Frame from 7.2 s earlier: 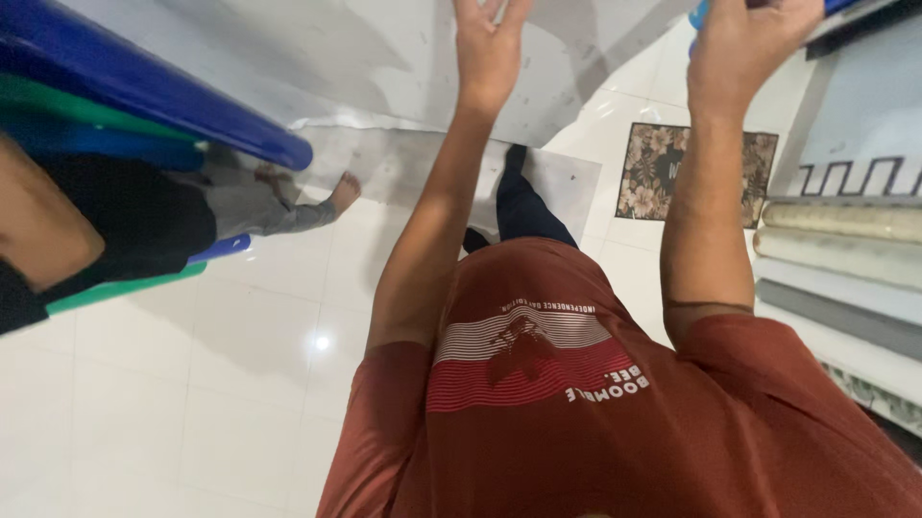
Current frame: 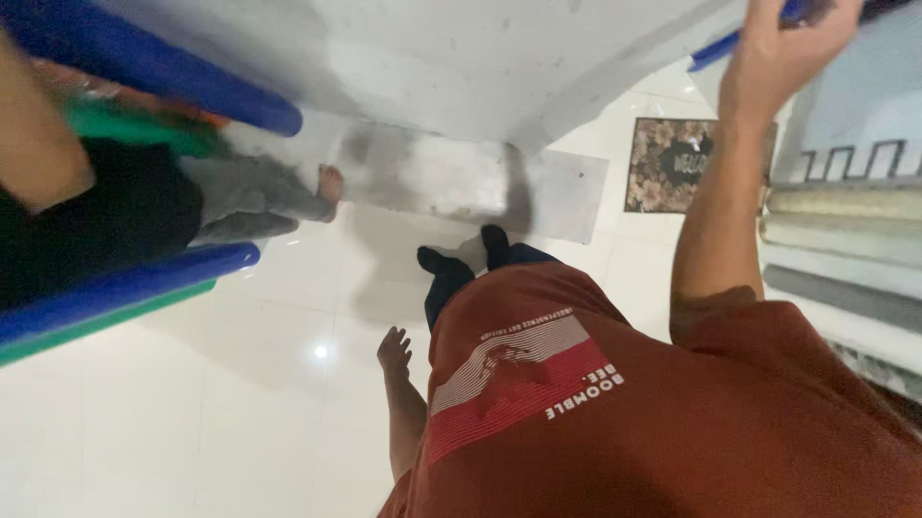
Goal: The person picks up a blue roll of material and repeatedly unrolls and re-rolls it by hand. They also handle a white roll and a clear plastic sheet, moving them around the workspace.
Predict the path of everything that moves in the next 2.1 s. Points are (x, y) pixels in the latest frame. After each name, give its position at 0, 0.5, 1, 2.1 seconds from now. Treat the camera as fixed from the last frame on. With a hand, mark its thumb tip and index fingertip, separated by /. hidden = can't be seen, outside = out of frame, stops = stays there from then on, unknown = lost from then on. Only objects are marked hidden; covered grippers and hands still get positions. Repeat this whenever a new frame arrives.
blue vinyl roll with white backing: (447, 65) hidden hidden outside
left hand: (394, 323)/(396, 316) (387, 342)/(392, 343) (296, 135)/(245, 145) outside

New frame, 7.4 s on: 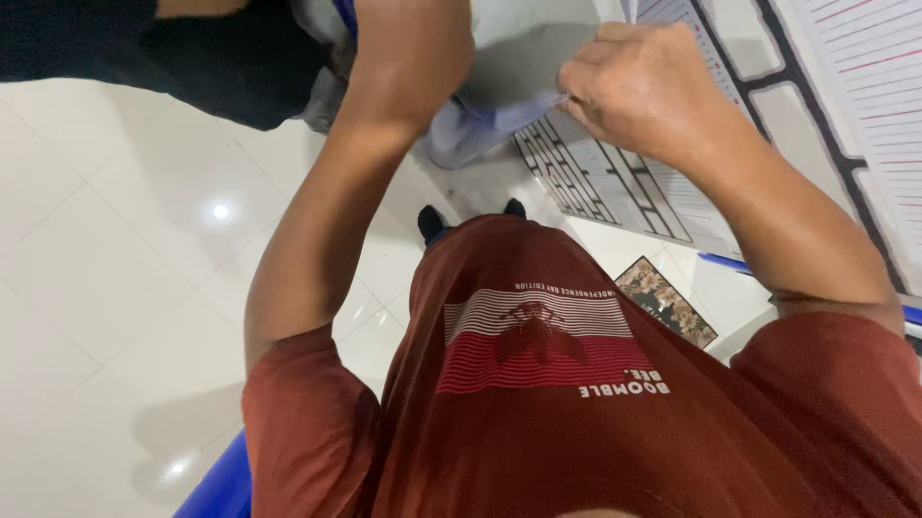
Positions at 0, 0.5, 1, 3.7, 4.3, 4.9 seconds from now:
blue vinyl roll with white backing: (487, 108) (517, 64) (514, 91) (569, 171) (614, 204) (665, 269)
right hand: (557, 112)/(581, 104) (598, 80)/(619, 63) (551, 161)/(574, 135) unknown

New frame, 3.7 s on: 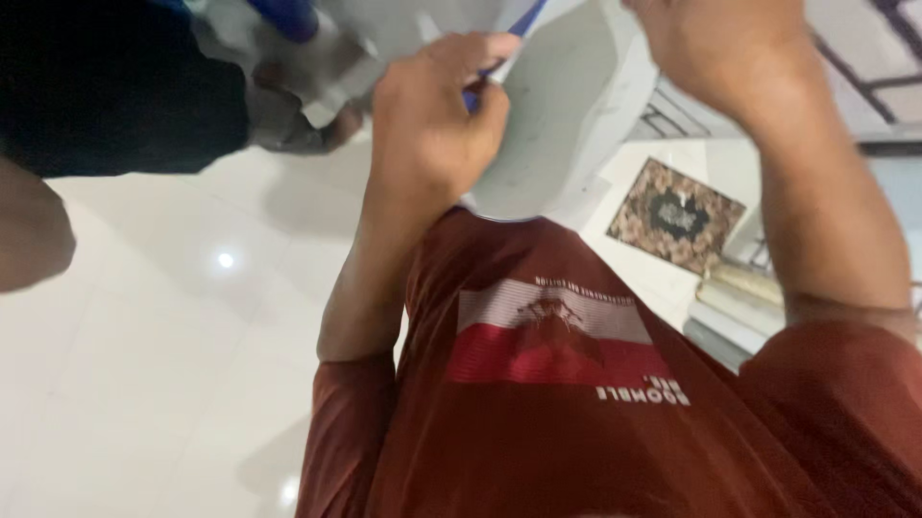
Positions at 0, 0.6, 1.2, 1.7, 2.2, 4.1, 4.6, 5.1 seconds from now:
blue vinyl roll with white backing: (540, 115) (597, 129) (671, 175) (675, 190) (735, 203) (772, 229) (765, 191) (760, 160)
left hand: (504, 66)/(524, 16) (640, 210)/(657, 150) (700, 244)/(690, 251) (706, 280)/(701, 283) (733, 293)/(742, 294) (836, 316)/(833, 325) (552, 180)/(565, 160) (411, 258)/(418, 257)

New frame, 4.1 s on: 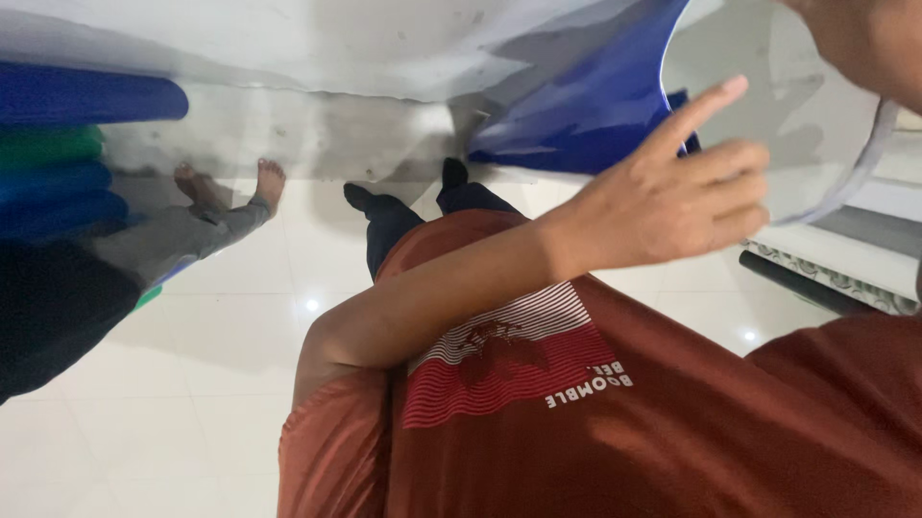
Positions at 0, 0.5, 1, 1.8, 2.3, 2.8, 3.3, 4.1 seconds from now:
blue vinyl roll with white backing: (663, 101) (653, 45) outside outside outside outside outside outside
left hand: (748, 195)/(749, 208) (412, 168)/(412, 143) (381, 276)/(388, 271) (433, 293)/(438, 298) (473, 4)/outside outside outside outside

